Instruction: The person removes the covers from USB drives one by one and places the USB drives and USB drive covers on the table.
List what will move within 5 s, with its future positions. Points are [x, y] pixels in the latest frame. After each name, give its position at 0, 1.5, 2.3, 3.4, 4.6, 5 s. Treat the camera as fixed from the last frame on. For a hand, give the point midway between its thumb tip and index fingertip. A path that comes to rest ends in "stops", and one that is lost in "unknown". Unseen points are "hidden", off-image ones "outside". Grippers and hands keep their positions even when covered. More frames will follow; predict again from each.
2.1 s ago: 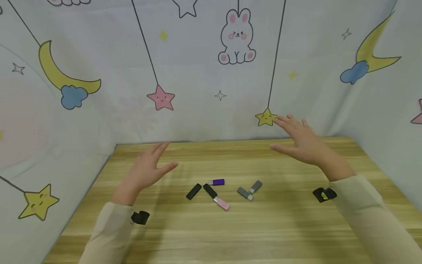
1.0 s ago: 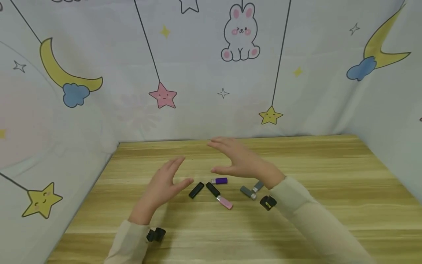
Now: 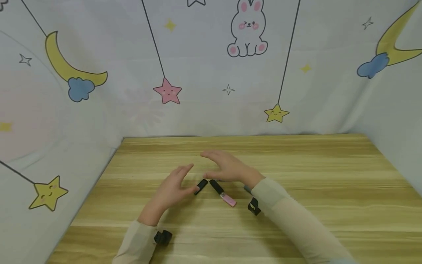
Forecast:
black USB drive: [202, 184] [202, 184] [201, 185] [202, 183] [220, 172] [231, 176]
black USB cap: [196, 191] [196, 191] [194, 191] [195, 187] [210, 175] [220, 178]
left hand: [193, 175] [193, 185] [193, 190] [193, 187] [208, 175] [219, 177]
right hand: [198, 164] [195, 182] [195, 186] [196, 184] [211, 175] [222, 179]

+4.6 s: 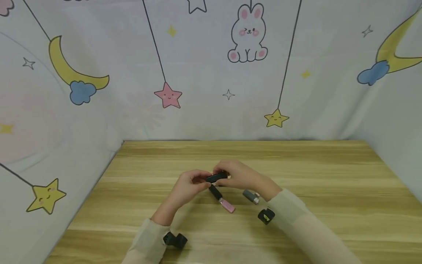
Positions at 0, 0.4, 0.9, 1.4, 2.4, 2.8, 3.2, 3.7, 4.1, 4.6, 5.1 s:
black USB drive: [220, 176] [230, 181] [242, 185] [242, 190] [244, 194] [245, 195] [245, 195] [245, 195] [244, 189] [241, 178] [238, 165]
black USB cap: [210, 179] [220, 182] [231, 185] [231, 190] [233, 196] [232, 197] [232, 197] [232, 196] [231, 190] [227, 181] [222, 168]
left hand: [207, 179] [219, 181] [230, 185] [231, 191] [233, 197] [232, 198] [233, 197] [231, 196] [231, 191] [229, 180] [222, 169]
right hand: [211, 179] [221, 183] [232, 188] [231, 192] [230, 197] [229, 198] [229, 198] [229, 196] [230, 191] [228, 181] [226, 168]

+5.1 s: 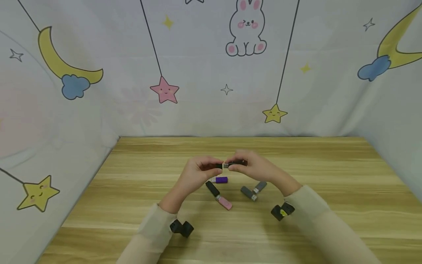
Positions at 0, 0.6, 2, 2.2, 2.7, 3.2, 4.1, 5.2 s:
black USB drive: [235, 163] [230, 145] [219, 155] stops
black USB cap: [219, 166] [213, 153] [209, 153] hidden hidden hidden hidden hidden
left hand: [219, 167] [213, 153] [209, 153] stops
right hand: [223, 166] [218, 146] [213, 151] stops

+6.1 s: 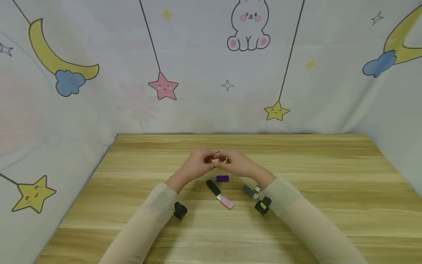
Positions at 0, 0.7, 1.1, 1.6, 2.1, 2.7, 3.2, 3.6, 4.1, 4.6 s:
purple USB drive: [222, 178] [222, 178] [222, 178] [222, 178] [222, 178] [222, 177] [223, 176] [224, 174] [227, 172] [231, 175]
clear USB cap: [214, 178] hidden hidden hidden hidden hidden hidden hidden [219, 172] [223, 175]
left hand: [215, 161] [215, 172] [214, 173] [215, 176] [215, 176] [215, 178] [215, 177] [215, 175] [217, 172] [221, 174]
right hand: [210, 161] [216, 170] [216, 172] [216, 175] [217, 176] [217, 178] [217, 178] [218, 175] [222, 173] [225, 175]

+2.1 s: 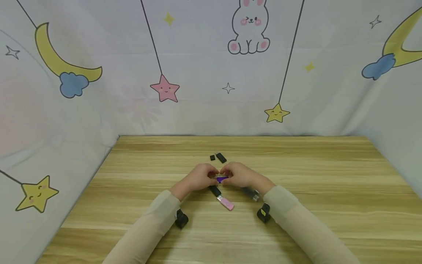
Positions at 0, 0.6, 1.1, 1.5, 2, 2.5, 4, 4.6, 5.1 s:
purple USB drive: [223, 179] [223, 178] [223, 178] [224, 176] [227, 173] [232, 176] [241, 186] stops
clear USB cap: hidden hidden hidden hidden [220, 173] [223, 176] [231, 187] stops
left hand: [215, 177] [215, 179] [215, 179] [216, 176] [218, 173] [222, 175] [232, 188] stops
right hand: [217, 177] [218, 179] [217, 179] [218, 177] [222, 174] [226, 176] [229, 187] stops

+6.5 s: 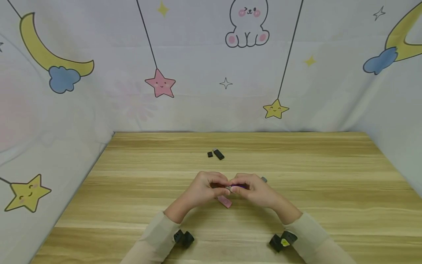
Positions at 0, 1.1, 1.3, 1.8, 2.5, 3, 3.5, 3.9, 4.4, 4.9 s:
purple USB drive: [239, 186] [242, 180] [243, 177] [244, 164] [246, 148] [244, 141] [245, 146] [243, 150] [244, 153] [244, 154]
clear USB cap: [228, 188] [227, 182] [227, 177] [227, 166] [231, 147] [235, 146] [235, 148] [234, 151] [236, 155] [237, 156]
left hand: [227, 188] [225, 181] [225, 177] [226, 167] [230, 147] [234, 146] [233, 148] [231, 151] [234, 155] [235, 156]
right hand: [224, 187] [229, 182] [231, 179] [234, 166] [239, 145] [239, 138] [239, 142] [238, 147] [239, 152] [239, 152]

